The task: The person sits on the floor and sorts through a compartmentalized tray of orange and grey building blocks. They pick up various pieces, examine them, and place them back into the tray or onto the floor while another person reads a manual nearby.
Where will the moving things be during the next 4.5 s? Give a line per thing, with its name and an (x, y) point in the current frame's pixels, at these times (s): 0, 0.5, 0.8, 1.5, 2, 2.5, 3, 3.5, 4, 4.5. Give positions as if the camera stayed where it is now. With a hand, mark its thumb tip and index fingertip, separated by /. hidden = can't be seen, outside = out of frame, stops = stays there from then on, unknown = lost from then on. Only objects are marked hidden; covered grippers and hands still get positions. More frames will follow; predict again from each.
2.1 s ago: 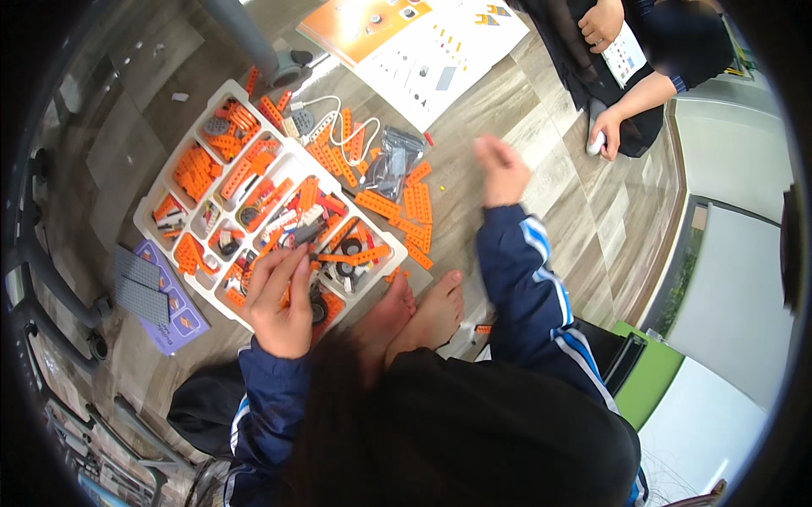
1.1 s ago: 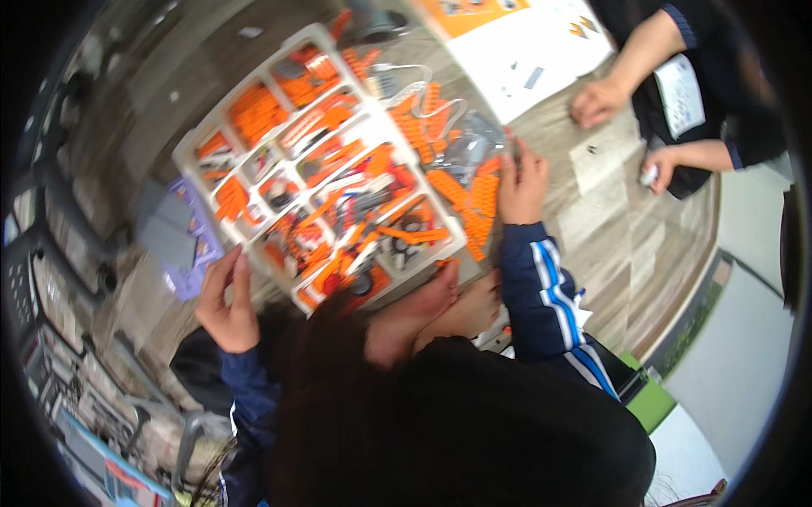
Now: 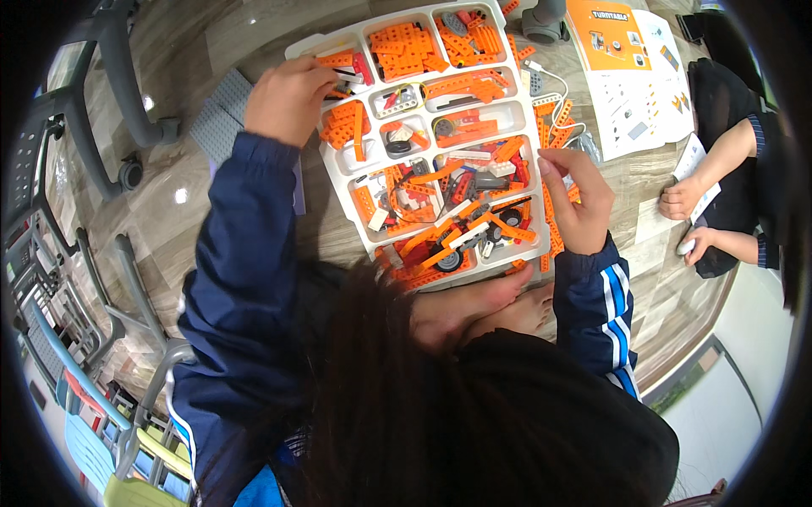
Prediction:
black axle with yellow and grey bushings: hidden hidden hidden (393, 219) (359, 173) (339, 164) (355, 161) (370, 165) (336, 151) (330, 151)
left hand: (327, 85)/(331, 81) (313, 61)/(342, 47) (419, 299)/(467, 279) (368, 230)/(388, 207) (347, 181)/(357, 164) (333, 174)/(337, 157) (345, 176)/(347, 156) (363, 182)/(357, 154) (344, 174)/(331, 143) (337, 170)/(326, 143)
right hand: (548, 166)/(548, 155) (537, 179)/(533, 167) (441, 311)/(447, 275) (467, 185)/(469, 178) (444, 183)/(444, 182) (464, 197)/(480, 198) (645, 202)/(650, 205) (610, 163)/(616, 152) (368, 115)/(357, 86) (347, 128)/(353, 91)

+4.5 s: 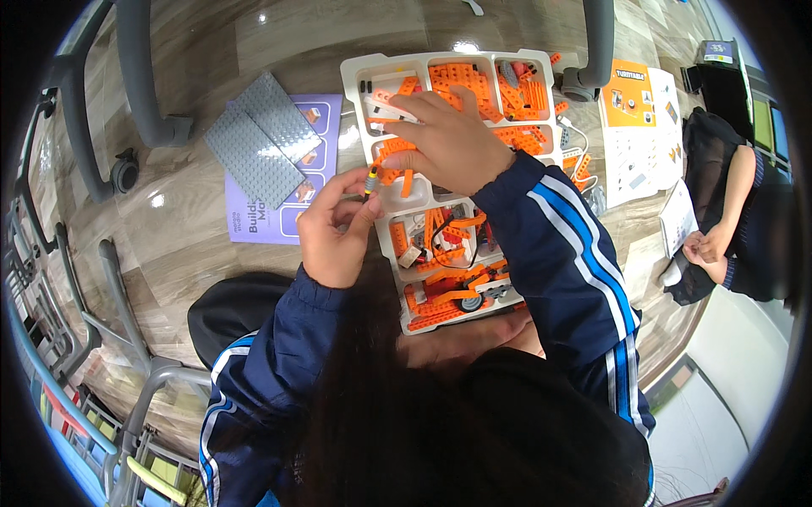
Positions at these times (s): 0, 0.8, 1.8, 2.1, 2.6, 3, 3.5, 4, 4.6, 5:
black axle with yellow and grey bushings: (370, 184) (357, 189) (349, 199) (348, 196) (349, 197) (350, 196) (349, 194) (350, 195) (341, 193) (327, 190)
stack of orange plates: (459, 80) (483, 92) (471, 100) stops
left hand: (376, 205)/(367, 174) (365, 205)/(355, 178) (380, 214)/(364, 194) (378, 212)/(364, 192) (379, 212)/(368, 191) (380, 210)/(366, 189) (379, 208)/(365, 195) (382, 207)/(368, 188) (370, 207)/(359, 180) (353, 204)/(345, 178)
right hand: (391, 162)/(397, 122) (499, 81)/(501, 59) (455, 151)/(450, 116) (517, 118)/(530, 83) (544, 117)/(533, 113) (541, 108)/(530, 99) (530, 103)/(527, 96) (517, 101)/(515, 85) (539, 115)/(543, 107) (632, 241)/(635, 242)

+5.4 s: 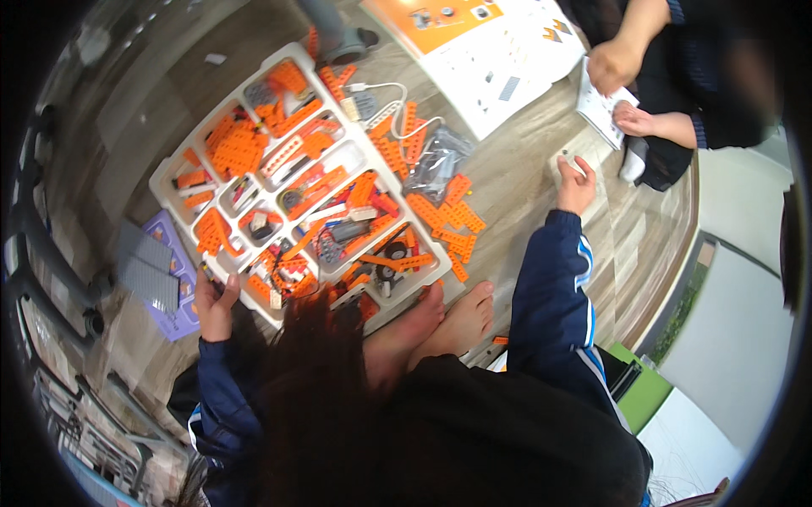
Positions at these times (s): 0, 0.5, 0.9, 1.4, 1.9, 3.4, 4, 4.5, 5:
black axle with yellow and grey bushings: (209, 274) (216, 268) (216, 261) (215, 262) (219, 257) (207, 257) stops
left hand: (233, 274)/(220, 253) (241, 265)/(230, 250) (243, 264)/(233, 251) (241, 263)/(232, 247) (245, 260)/(237, 254) (230, 256)/(219, 242) stops
right hand: (562, 156)/(575, 157) (447, 185)/(451, 201) (453, 205)/(452, 210) (423, 225)/(427, 210) (287, 283)/(276, 277) (389, 273)/(387, 228) (429, 246)/(423, 226) (440, 249)/(432, 240) (417, 270)/(416, 259)

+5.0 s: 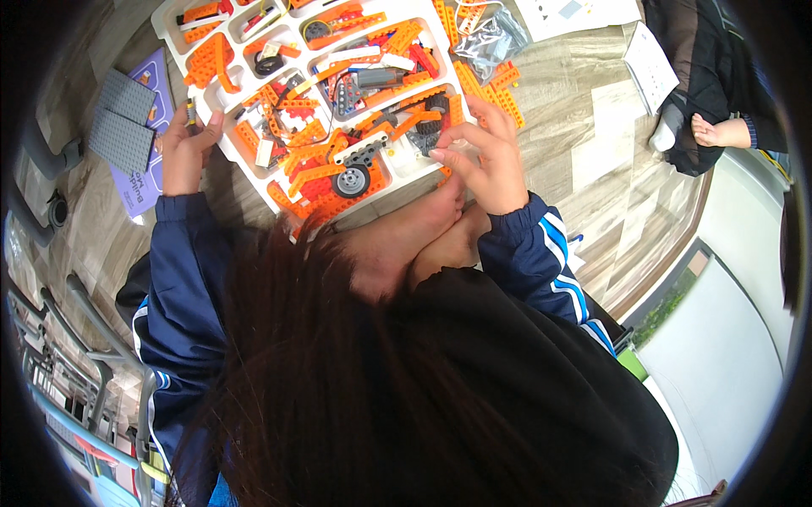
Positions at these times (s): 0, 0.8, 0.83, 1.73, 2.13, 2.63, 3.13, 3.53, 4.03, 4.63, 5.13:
orange beam assembly with wheel: (341, 165) (341, 165) (341, 165) (341, 165) (341, 165) (341, 165) (341, 165) (341, 165) (341, 165) (341, 165) (367, 166)
left hand: (220, 110)/(211, 100) (217, 123)/(192, 112) (217, 124)/(191, 113) (223, 124)/(212, 102) (227, 122)/(208, 109) (223, 122)/(208, 108) (224, 124)/(211, 107) (225, 123)/(209, 112) (228, 123)/(216, 110) (233, 117)/(227, 108) (235, 100)/(218, 120)
right hand: (443, 153)/(446, 138) (416, 157)/(434, 144) (415, 157)/(434, 144) (424, 126)/(416, 114) (376, 152)/(362, 115) (389, 138)/(401, 85) (390, 140)/(402, 106) (443, 76)/(441, 38) (366, 44)/(362, 20) (347, 96)/(328, 54) (394, 180)/(375, 135)

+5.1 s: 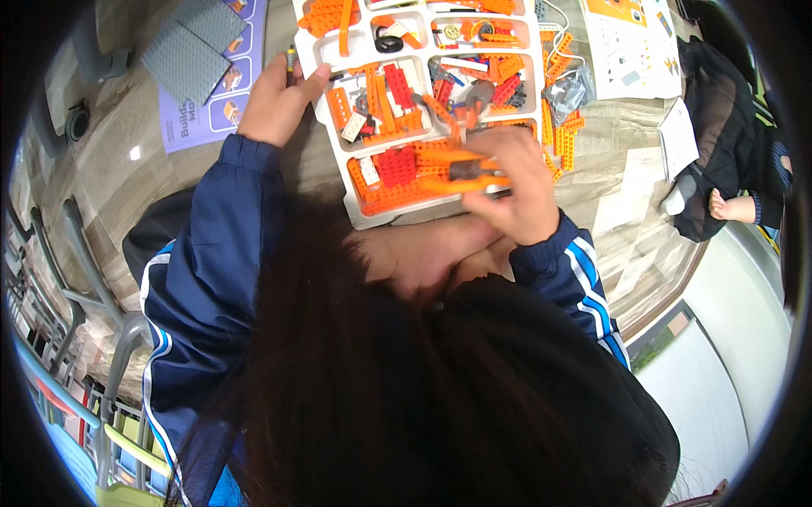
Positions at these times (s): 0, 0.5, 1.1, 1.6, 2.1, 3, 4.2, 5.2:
black axle with yellow and grey bushings: (291, 60) (277, 47) (286, 47) (265, 48) (306, 11) (220, 10) (262, 8) (264, 7)
orange beam assembly with wheel: (459, 170) (500, 170) (504, 164) (508, 158) stops
long orange beam: (345, 25) (345, 25) (345, 25) (345, 25) (327, 13) outside (323, 10) (320, 11)
left hand: (329, 64)/(301, 77) (370, 79)/(291, 54) (348, 102)/(303, 58) (347, 69)/(287, 48) (337, 31)/(312, 3) (296, 17)/(248, 11) (326, 23)/(287, 14) (322, 24)/(289, 15)
right hand: (472, 189)/(472, 144) (497, 189)/(511, 146) (390, 161)/(388, 111) (416, 178)/(398, 118) outside outside (435, 17)/(403, 8) (415, 19)/(387, 3)

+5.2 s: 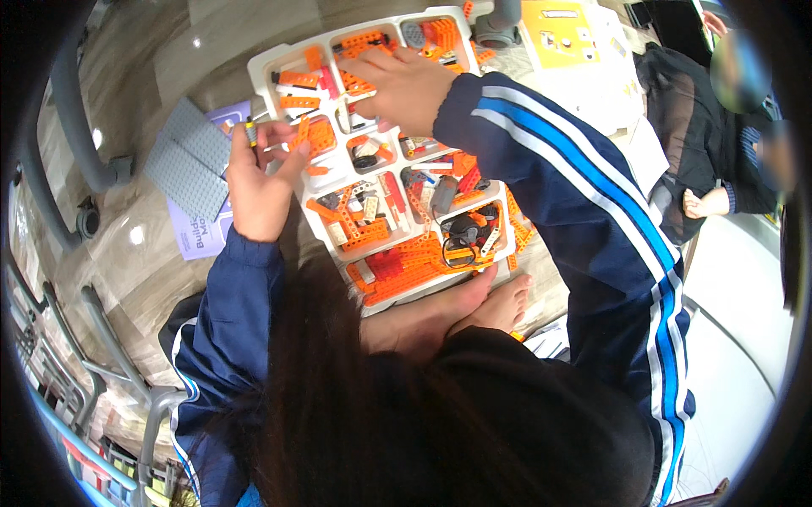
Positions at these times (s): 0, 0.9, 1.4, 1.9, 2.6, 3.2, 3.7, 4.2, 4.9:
black axle with yellow and grey bushings: (251, 133) (233, 142) (236, 146) (249, 152) (272, 155) (266, 157) (257, 154) (254, 153) (261, 149)
pair of black axles: hidden hidden hidden hidden hidden hidden (409, 117) (525, 126) (532, 137)
left hand: (304, 146)/(275, 139) (284, 148)/(257, 146) (287, 152)/(259, 150) (300, 156)/(270, 158) (329, 162)/(290, 163) (319, 163)/(288, 162) (309, 163)/(278, 164) (304, 163)/(273, 163) (308, 159)/(281, 160)
right hand: (384, 123)/(357, 110) (596, 202)/(599, 199) (587, 182)/(588, 177) (482, 223)/(488, 205) (448, 178)/(446, 144) (414, 126)/(410, 114) (418, 122)/(414, 108) (539, 118)/(510, 100) (563, 118)/(515, 107)

